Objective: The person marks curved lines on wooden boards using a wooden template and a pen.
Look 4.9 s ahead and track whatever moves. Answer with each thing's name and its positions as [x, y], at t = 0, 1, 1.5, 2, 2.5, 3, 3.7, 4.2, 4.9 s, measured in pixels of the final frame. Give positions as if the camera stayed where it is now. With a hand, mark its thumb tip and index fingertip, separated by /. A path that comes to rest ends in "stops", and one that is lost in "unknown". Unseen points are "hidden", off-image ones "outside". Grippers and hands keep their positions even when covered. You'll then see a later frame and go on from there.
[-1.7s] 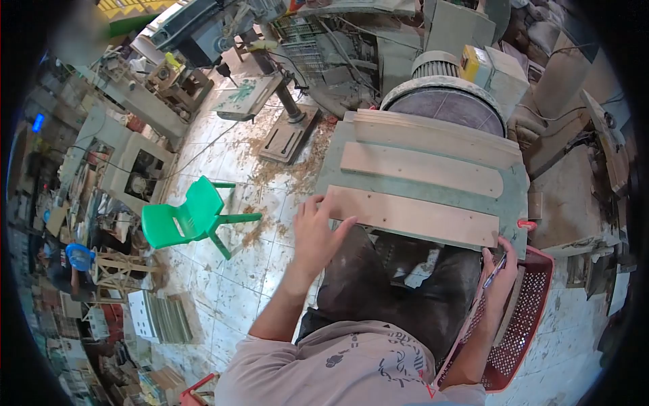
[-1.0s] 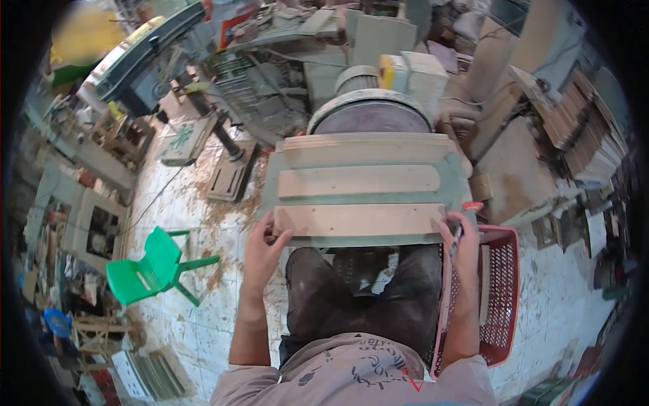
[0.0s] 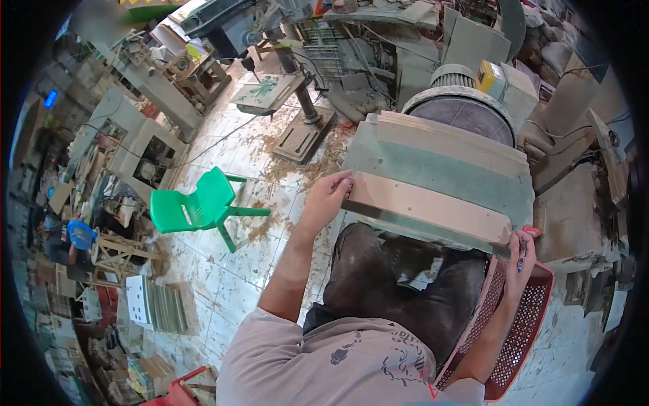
pen: [522, 256] [518, 258] [489, 231] [489, 231] [496, 233] [514, 250] [512, 251] [511, 252] [516, 240]
left hand: [346, 180]/[349, 172] [352, 175]/[347, 159] [365, 206]/[375, 180] [365, 205]/[373, 184] [370, 204]/[375, 178] [354, 185]/[355, 177] [355, 188]/[357, 177] [352, 195]/[353, 182] [355, 186]/[353, 169]
right hand: [516, 237]/[514, 234] [512, 234]/[518, 229] [473, 241]/[480, 211] [474, 241]/[480, 211] [476, 239]/[487, 209] [509, 233]/[514, 230] [510, 231]/[513, 232] [508, 234]/[512, 234] [509, 226]/[512, 225]

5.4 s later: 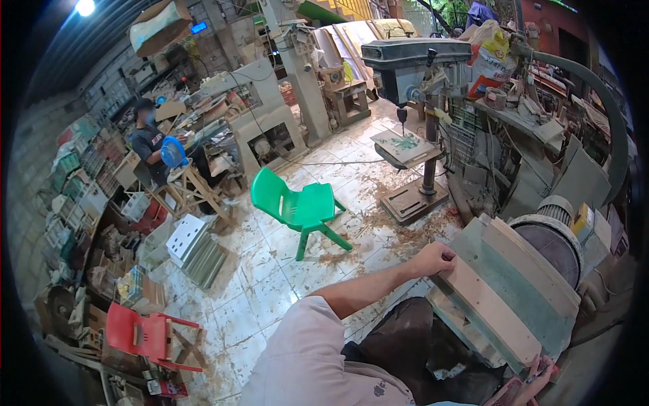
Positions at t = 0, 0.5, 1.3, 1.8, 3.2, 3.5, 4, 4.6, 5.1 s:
wooden template with rounded end: [491, 308] [493, 308] [503, 318] [505, 321] [515, 327] [518, 327] [516, 323] stops
pen: hidden hidden [530, 371] [534, 360] [549, 378] [547, 379] [555, 369] [555, 362] [555, 364]
left hand: [451, 268]/[454, 258] [450, 267]/[453, 260] [463, 307]/[479, 291] [466, 301]/[482, 289] [516, 361]/[534, 348] [512, 362]/[530, 350] [510, 361]/[530, 351] [512, 363]/[530, 353] [506, 363]/[530, 353]
right hand: [538, 355]/[540, 359] [540, 357]/[541, 358] [514, 371]/[538, 346] [519, 363]/[535, 346] [554, 363]/[555, 356] [548, 362]/[549, 359] [550, 352]/[547, 354] [547, 347]/[544, 351] [547, 348]/[546, 352]

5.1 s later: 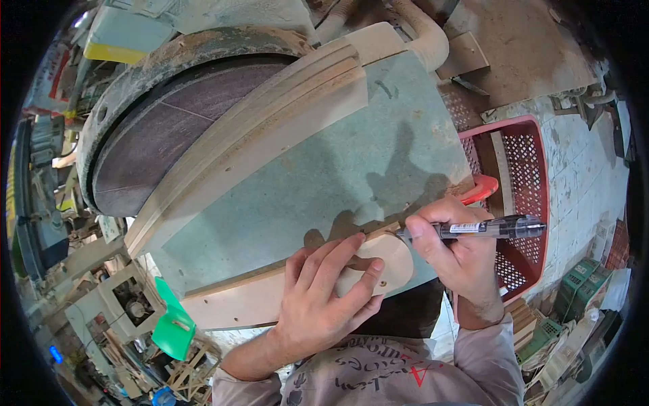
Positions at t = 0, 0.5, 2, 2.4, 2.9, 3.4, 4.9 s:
wooden template with rounded end: [284, 287] [299, 295] [309, 322] [308, 322] [306, 318] stops
pen: [471, 229] [474, 237] [474, 267] [469, 297] [472, 296] [471, 296] [477, 255]
right hand: [405, 232]/[416, 228] [410, 234]/[422, 234] [435, 269]/[437, 259] [429, 284]/[443, 273] [428, 295]/[439, 287] [425, 295]/[436, 286] [435, 266]/[437, 259]

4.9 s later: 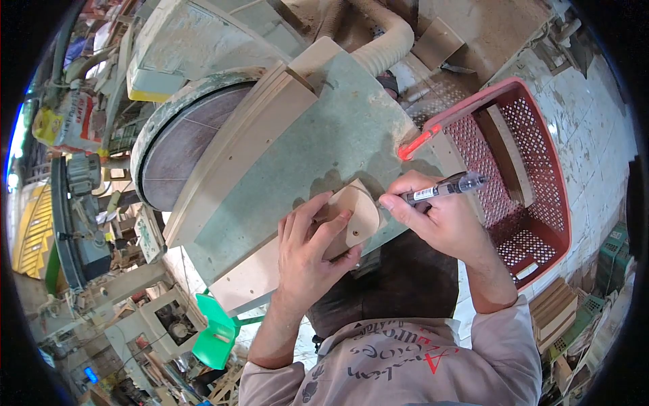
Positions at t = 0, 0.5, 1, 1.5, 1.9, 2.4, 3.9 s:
wooden template with rounded end: [283, 254] [266, 269] [268, 262] [267, 255] [268, 257] [276, 253] [253, 215]
rectangular wooden board: hidden hidden [266, 286] [254, 300] [259, 296] [280, 281] [221, 229]
pen: [432, 192] [444, 208] [428, 209] [425, 216] [417, 225] [420, 220] [401, 343]
left hand: [352, 248]/[346, 216] [349, 261]/[329, 227] [209, 299]/[208, 289] [218, 298]/[219, 287] [219, 299]/[217, 287] [256, 298]/[245, 277] [264, 375]/[214, 308]
right hand: [388, 205]/[394, 201] [403, 177]/[390, 162] [394, 195]/[392, 171] [380, 199]/[387, 182] [379, 207]/[383, 195] [385, 200]/[389, 185] [365, 345]/[377, 333]

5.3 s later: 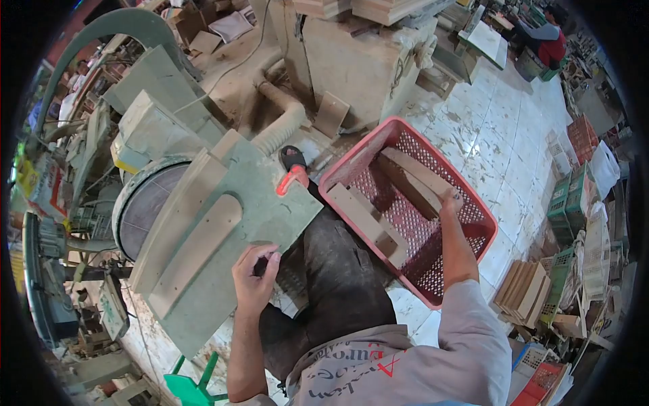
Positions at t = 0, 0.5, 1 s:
rectangular wooden board: [419, 175] [421, 171] [391, 193]
right hand: [452, 185]/[453, 189] [449, 191]/[448, 194] [457, 199]/[464, 196]

